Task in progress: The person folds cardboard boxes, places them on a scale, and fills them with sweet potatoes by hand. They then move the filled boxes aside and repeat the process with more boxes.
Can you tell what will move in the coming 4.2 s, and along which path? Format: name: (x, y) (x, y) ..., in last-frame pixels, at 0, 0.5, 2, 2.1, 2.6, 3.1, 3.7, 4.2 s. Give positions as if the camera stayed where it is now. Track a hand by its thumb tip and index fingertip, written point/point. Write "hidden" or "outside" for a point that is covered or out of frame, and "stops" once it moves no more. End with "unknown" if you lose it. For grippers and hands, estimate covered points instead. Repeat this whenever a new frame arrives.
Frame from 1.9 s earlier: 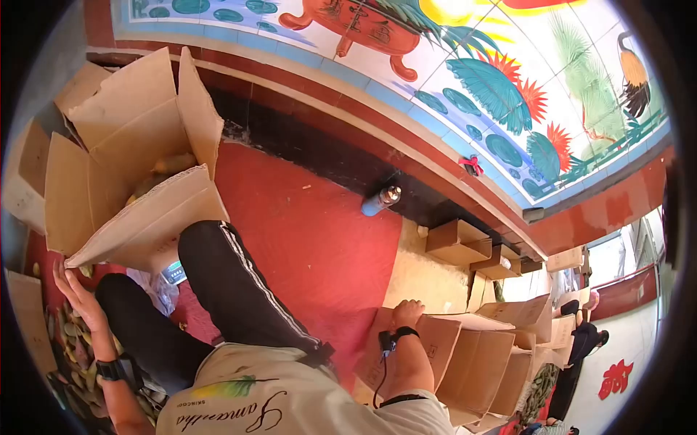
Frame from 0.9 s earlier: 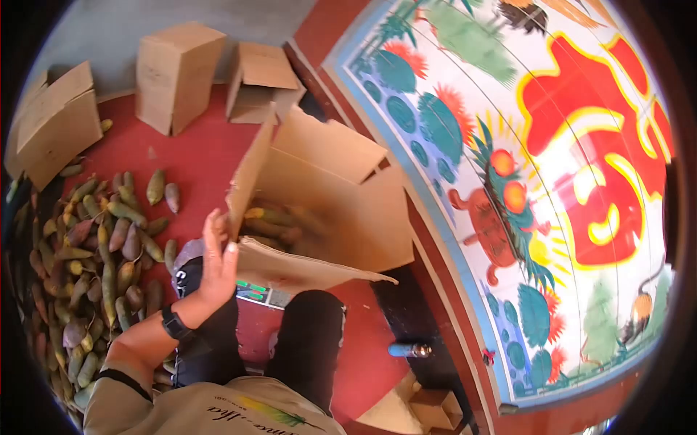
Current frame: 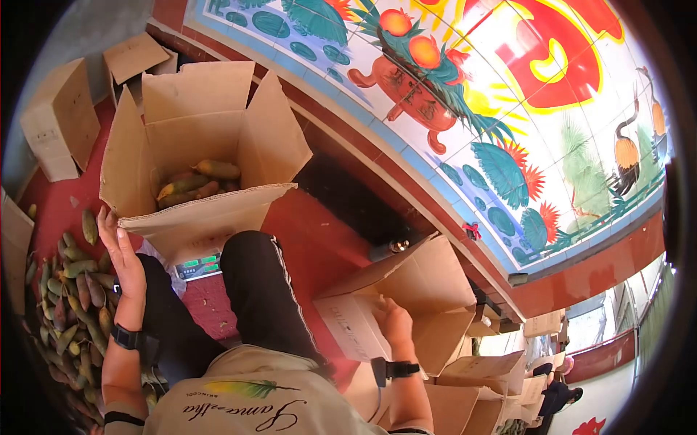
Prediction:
empty cardboard box: (394, 307) (382, 315) outside outside hidden (20, 267) (34, 289) (45, 282)
left hand: (116, 228)/(103, 208) (119, 231)/(109, 209) (220, 220)/(108, 126) (121, 207)/(27, 152) unknown
right hand: (376, 310)/(384, 304) (401, 326)/(407, 328) (616, 295)/(636, 287) (615, 239)/(637, 239) unknown

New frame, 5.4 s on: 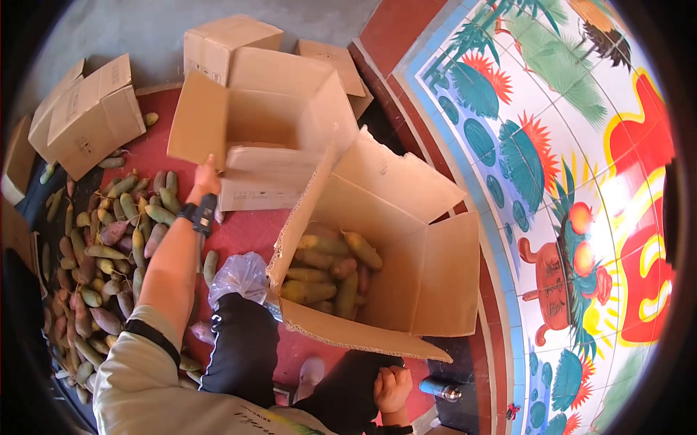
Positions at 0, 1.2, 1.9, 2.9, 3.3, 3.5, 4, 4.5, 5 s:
empty cardboard box: (267, 130) (257, 134) (264, 151) stops
left hand: (214, 161)/(214, 153) (210, 183)/(211, 176) (245, 248)/(258, 234) (266, 284)/(265, 253) (267, 290)/(261, 254) (280, 337)/(266, 304) outside/(417, 419) (445, 415)/(448, 309) (245, 376)/(219, 215)
right hand: (380, 374)/(382, 369) (372, 371)/(376, 366) (424, 412)/(436, 409) outside outside outside unknown

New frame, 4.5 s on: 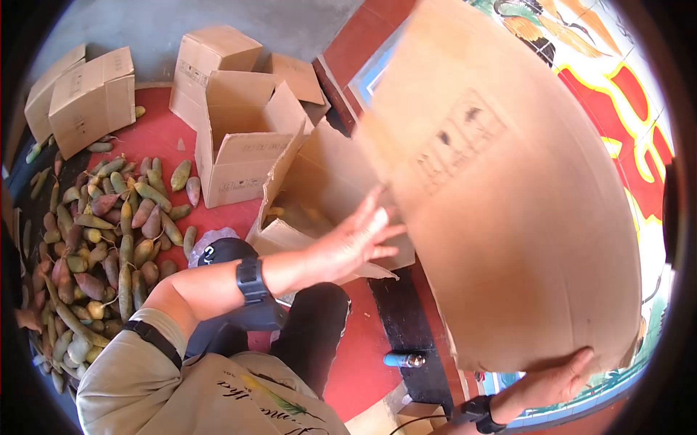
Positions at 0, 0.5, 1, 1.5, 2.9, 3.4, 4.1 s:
tall empty cardboard box: (501, 196) (392, 102) (207, 70) (165, 107) (149, 135) (171, 138) (165, 139)
left hand: (378, 210)/(376, 191) (286, 155)/(263, 124) (162, 173)/(149, 155) (124, 198)/(133, 193) (134, 198)/(121, 191) (180, 183)/(166, 162) (240, 203)/(234, 180)
right hand: (590, 351)/(588, 345) (524, 240)/(533, 219) (264, 188)/(268, 156) (168, 195)/(160, 185) (398, 337)/(399, 335) (418, 387)/(441, 381) outside

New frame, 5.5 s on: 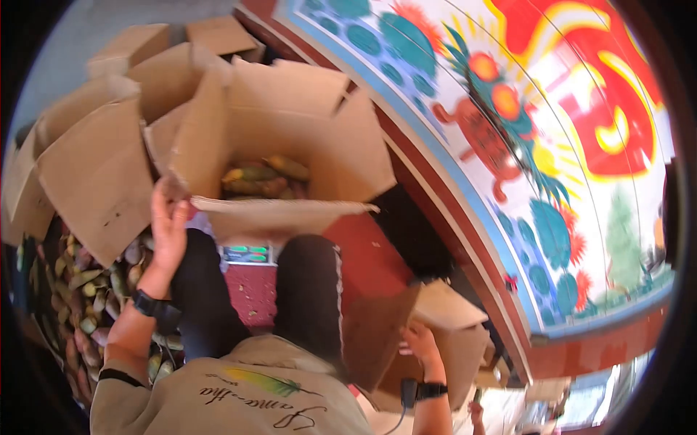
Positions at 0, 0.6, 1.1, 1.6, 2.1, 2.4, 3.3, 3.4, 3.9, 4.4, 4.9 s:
cardboard box with large handling symbols: (412, 343) (401, 339) (403, 313) (499, 293) outside outside (110, 37) (114, 36) (105, 72) stops
left hand: (181, 202)/(168, 177) (180, 186)/(164, 158) (228, 247)/(209, 207) (337, 323)/(356, 288) (355, 247)/(302, 143) (155, 155)/(145, 113) (46, 170)/(31, 173) (49, 170)/(30, 170) (59, 172)/(45, 161) (102, 162)/(92, 145) (198, 131)/(192, 143)
right hand: (399, 331)/(402, 330) (430, 339)/(435, 332) (477, 331)/(484, 326) (611, 323)/(612, 320) unknown

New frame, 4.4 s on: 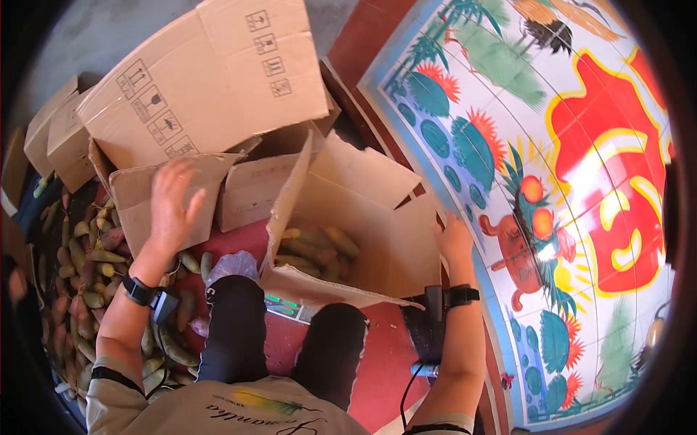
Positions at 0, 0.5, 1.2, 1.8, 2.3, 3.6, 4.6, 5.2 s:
cardboard box with sweet potatoes: (343, 228) (350, 232) (392, 271) (439, 374) outside outside (414, 433) hidden
left hand: (197, 190)/(192, 168) (291, 195)/(279, 201) (343, 231)/(336, 235) (415, 357)/(403, 350) (415, 360)/(406, 360) (298, 282)/(292, 281) (292, 284)/(288, 280) (288, 289)/(283, 283)
right hand: (434, 224)/(446, 214) (425, 255)/(426, 265) (441, 315)/(437, 321) (462, 423)/(461, 432) outside (382, 387)/(383, 386) (366, 430)/(371, 429) (386, 374)/(391, 375)

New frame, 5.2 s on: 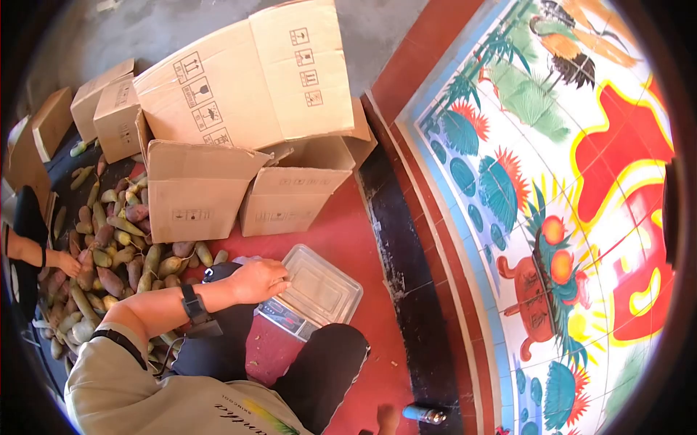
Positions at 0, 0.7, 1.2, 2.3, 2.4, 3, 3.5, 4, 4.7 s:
cardboard box with large handling symbols: (248, 82) (248, 82) (242, 92) (389, 91) (414, 119) (389, 254) (390, 242) (365, 254) (370, 258)
left hand: (287, 286)/(284, 280) (270, 285)/(265, 277) (265, 279)/(262, 270) (222, 191)/(234, 159) (261, 223)/(261, 183) (309, 252)/(297, 237) (313, 243)/(301, 246) (289, 233)/(293, 248) (295, 228)/(310, 238)
right hand: (374, 408)/(379, 410) (352, 161)/(363, 146) (319, 112)/(328, 109) (610, 175)/(603, 171) (616, 209)/(610, 203) (498, 284)/(505, 278) (424, 301)/(429, 294) (386, 334)/(394, 326) (418, 335)/(428, 326)

